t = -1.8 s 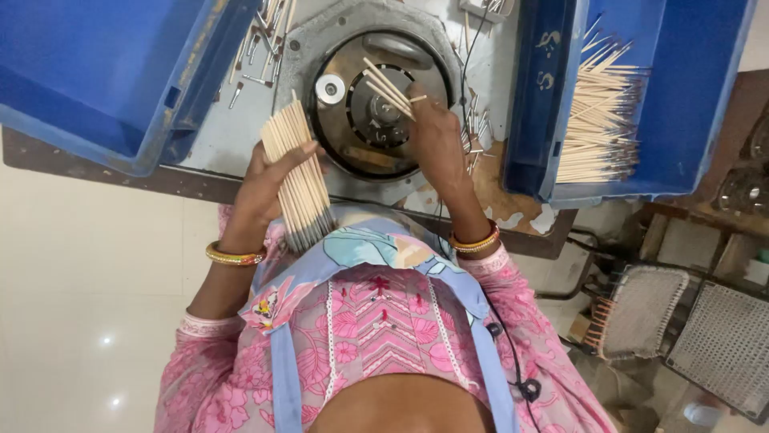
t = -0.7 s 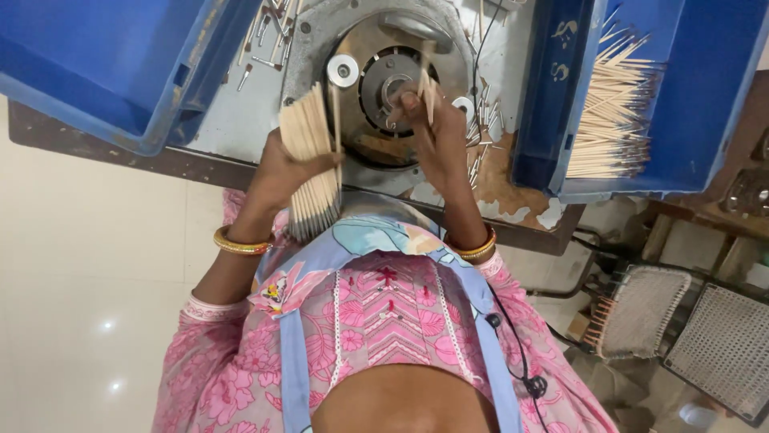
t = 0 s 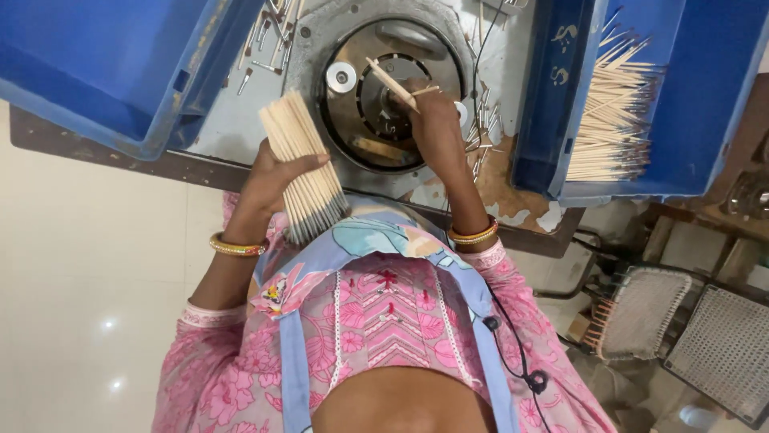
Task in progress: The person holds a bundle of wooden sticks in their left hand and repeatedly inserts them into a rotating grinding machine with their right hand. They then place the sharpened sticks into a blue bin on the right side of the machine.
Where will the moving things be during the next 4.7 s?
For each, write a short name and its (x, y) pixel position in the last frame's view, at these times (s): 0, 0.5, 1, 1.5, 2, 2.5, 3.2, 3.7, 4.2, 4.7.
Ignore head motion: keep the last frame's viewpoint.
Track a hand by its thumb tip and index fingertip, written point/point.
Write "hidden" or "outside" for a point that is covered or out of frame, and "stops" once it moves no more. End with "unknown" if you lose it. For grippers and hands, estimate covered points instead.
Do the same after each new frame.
large bundle of wooden sticks: (303, 168) (319, 160) (317, 162) (296, 167) (323, 183) (308, 159) (308, 156) (304, 162) (301, 169) (322, 161)
small bunch of wooden sticks: (401, 93) (406, 92) (378, 125) (401, 89) (364, 163) (402, 91) (454, 97) (411, 90) (399, 87) (378, 136)
left hand: (321, 160)/(312, 139) (346, 154)/(334, 133) (346, 167)/(340, 130) (315, 154)/(313, 135) (351, 189)/(360, 148) (332, 148)/(327, 130) (339, 147)/(326, 133) (330, 161)/(323, 143) (312, 147)/(315, 139) (355, 166)/(356, 130)
right hand: (409, 105)/(402, 95) (435, 121)/(426, 90) (379, 147)/(375, 121) (419, 107)/(416, 80) (378, 177)/(373, 157) (425, 112)/(424, 91) (450, 109)/(450, 95) (403, 118)/(400, 97) (420, 110)/(419, 85) (382, 158)/(381, 144)

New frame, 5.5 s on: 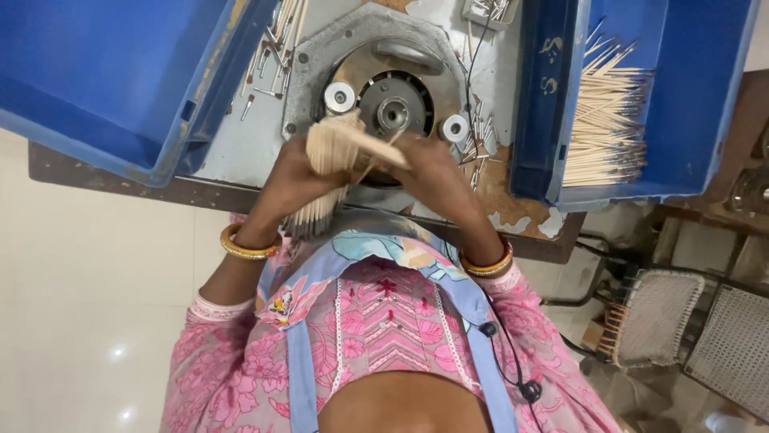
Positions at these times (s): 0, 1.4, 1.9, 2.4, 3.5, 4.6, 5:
large bundle of wooden sticks: (324, 172) (300, 187) (309, 179) (324, 179) (313, 171) (300, 186) (323, 177)
small bunch of wooden sticks: (377, 147) (400, 113) (398, 105) (356, 164) (405, 101) (394, 112) (405, 137)
left hand: (353, 180)/(352, 150) (322, 179)/(315, 158) (314, 150)/(319, 141) (352, 188)/(354, 152) (338, 158)/(329, 147) (316, 170)/(311, 160) (350, 174)/(342, 148)
right hand: (386, 167)/(388, 150) (402, 132)/(400, 114) (417, 123)/(415, 95) (374, 179)/(377, 164) (428, 123)/(423, 97) (411, 122)/(407, 106) (398, 158)/(408, 142)

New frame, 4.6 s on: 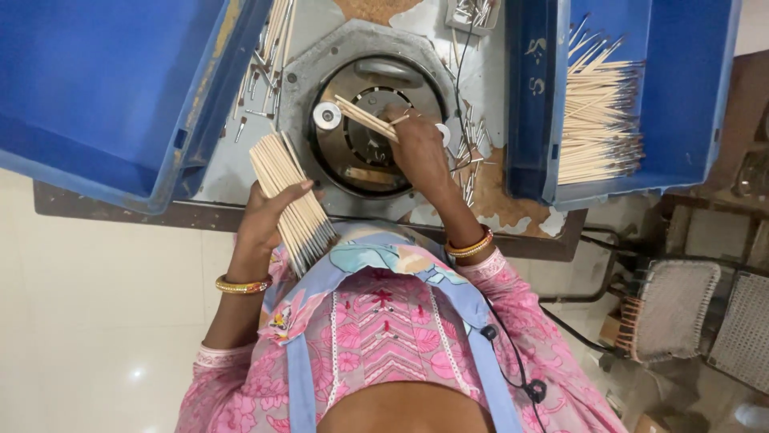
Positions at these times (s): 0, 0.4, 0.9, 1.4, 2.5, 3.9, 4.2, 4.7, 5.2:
large bundle of wooden sticks: (292, 203) (312, 193) (293, 201) (301, 196) (286, 199) (309, 184) (289, 200) (303, 182) (306, 190)
small bunch of wooden sticks: (376, 124) (387, 147) (383, 121) (385, 117) (376, 117) (388, 112) (373, 119) (391, 114) (373, 140)
left hand: (306, 186)/(301, 177) (339, 188)/(328, 163) (307, 191)/(302, 175) (317, 179)/(310, 166) (305, 190)/(302, 176) (333, 176)/(324, 158) (304, 193)/(300, 178) (326, 173)/(322, 164) (333, 189)/(328, 173)
right hand: (394, 132)/(388, 117) (382, 168)/(391, 152) (392, 136)/(390, 111) (407, 132)/(402, 109) (391, 128)/(386, 108) (410, 129)/(406, 111) (388, 130)/(384, 114) (408, 136)/(403, 110) (358, 162)/(370, 137)

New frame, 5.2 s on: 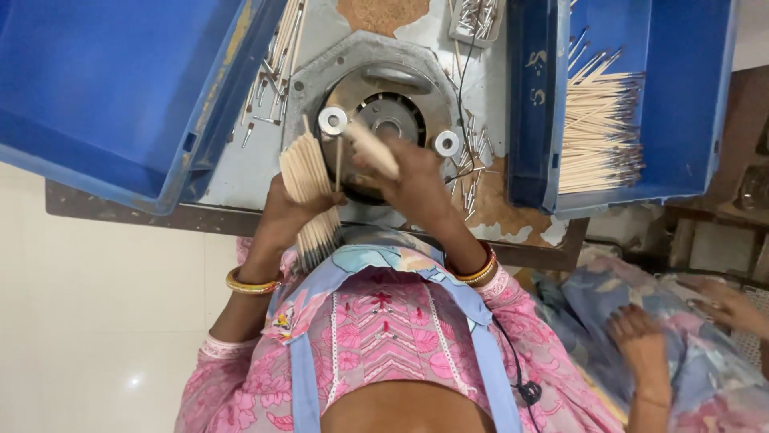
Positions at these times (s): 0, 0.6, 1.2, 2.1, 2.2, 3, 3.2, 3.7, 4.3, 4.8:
large bundle of wooden sticks: (310, 198) (301, 204) (314, 201) (335, 193) (340, 192) (345, 192) (344, 191) (347, 193) (308, 202) (347, 215)
small bunch of wooden sticks: (375, 152) (380, 131) (387, 139) (407, 152) (417, 152) (420, 160) (416, 166) (417, 172) (537, 145) hidden
left hand: (336, 198)/(332, 183) (314, 195)/(315, 183) (330, 187)/(325, 170) (360, 197)/(356, 179) (366, 196)/(359, 175) (371, 198)/(363, 176) (372, 197)/(363, 177) (373, 202)/(360, 181) (322, 197)/(314, 185) (360, 230)/(354, 202)
right hand: (361, 172)/(372, 149) (393, 146)/(393, 114) (407, 154)/(401, 123) (380, 158)/(390, 167) (391, 145)/(389, 143) (404, 140)/(400, 136) (418, 136)/(404, 135) (418, 144)/(407, 135) (539, 165)/(543, 153) (376, 212)/(379, 207)

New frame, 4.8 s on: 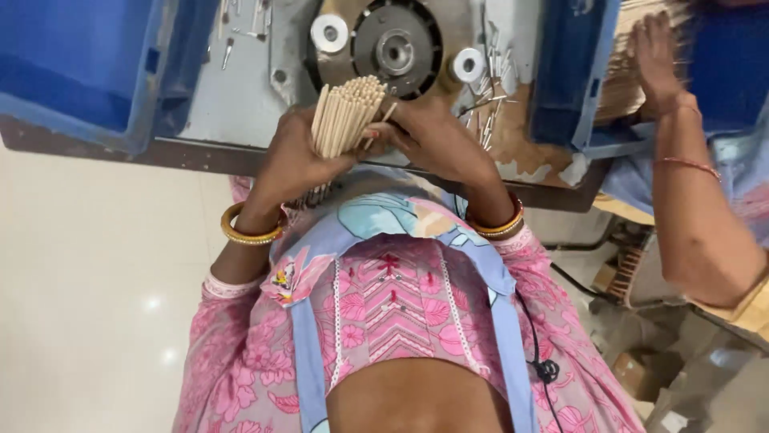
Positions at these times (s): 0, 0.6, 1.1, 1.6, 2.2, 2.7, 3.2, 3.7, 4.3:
large bundle of wooden sticks: (336, 132) (277, 146) (317, 135) (273, 137) (275, 116) (287, 140) (276, 140) (301, 140) (286, 137)
small bunch of wooden sticks: (381, 123) (405, 49) (347, 107) (383, 24) (403, 18) (386, 36) (382, 28) (374, 85) (407, 33)
left hand: (356, 151)/(345, 114) (292, 135)/(288, 119) (343, 155)/(332, 119) (293, 130)/(292, 115) (309, 119)/(304, 105) (314, 135)/(305, 112) (291, 122)/(292, 108) (331, 134)/(322, 98) (312, 134)/(303, 110)
right hand: (374, 127)/(378, 120) (398, 54)/(398, 46) (377, 103)/(379, 89) (402, 43)/(400, 27) (428, 52)/(427, 45) (377, 60)/(373, 47) (407, 56)/(404, 24) (385, 116)/(372, 105) (391, 57)/(383, 40)

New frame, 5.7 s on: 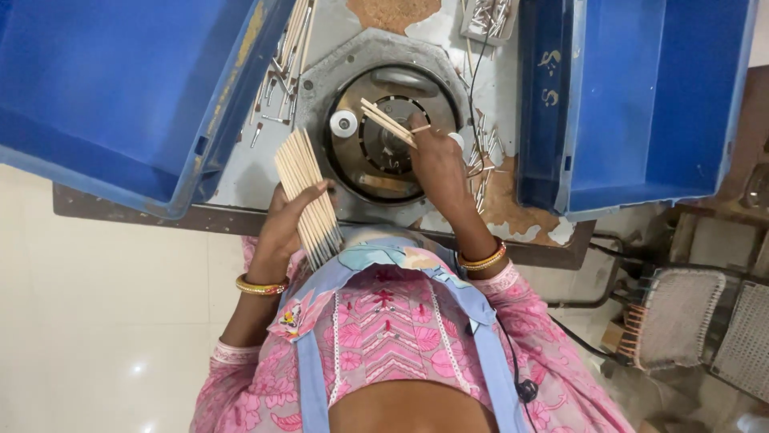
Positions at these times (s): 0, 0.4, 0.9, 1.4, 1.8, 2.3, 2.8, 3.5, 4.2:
large bundle of wooden sticks: (308, 198) (329, 198) (306, 202) (321, 193) (307, 205) (311, 185) (320, 201) (309, 203) (320, 199)
small bunch of wooden sticks: (394, 127) (360, 183) (390, 128) (440, 136) (388, 135) (413, 116) (395, 144) (389, 133) (399, 135)
left hand: (323, 188)/(324, 181) (352, 204)/(345, 178) (320, 191)/(321, 182) (349, 193)/(344, 175) (324, 194)/(325, 184) (333, 183)/(331, 174) (342, 200)/(336, 183) (327, 198)/(324, 186) (338, 195)/(336, 182)
right hand: (416, 142)/(413, 122) (385, 188)/(376, 165) (413, 139)/(410, 122) (409, 168)/(407, 154) (412, 140)/(407, 124) (427, 141)/(426, 131) (397, 166)/(389, 147) (408, 147)/(399, 130) (433, 150)/(427, 129)

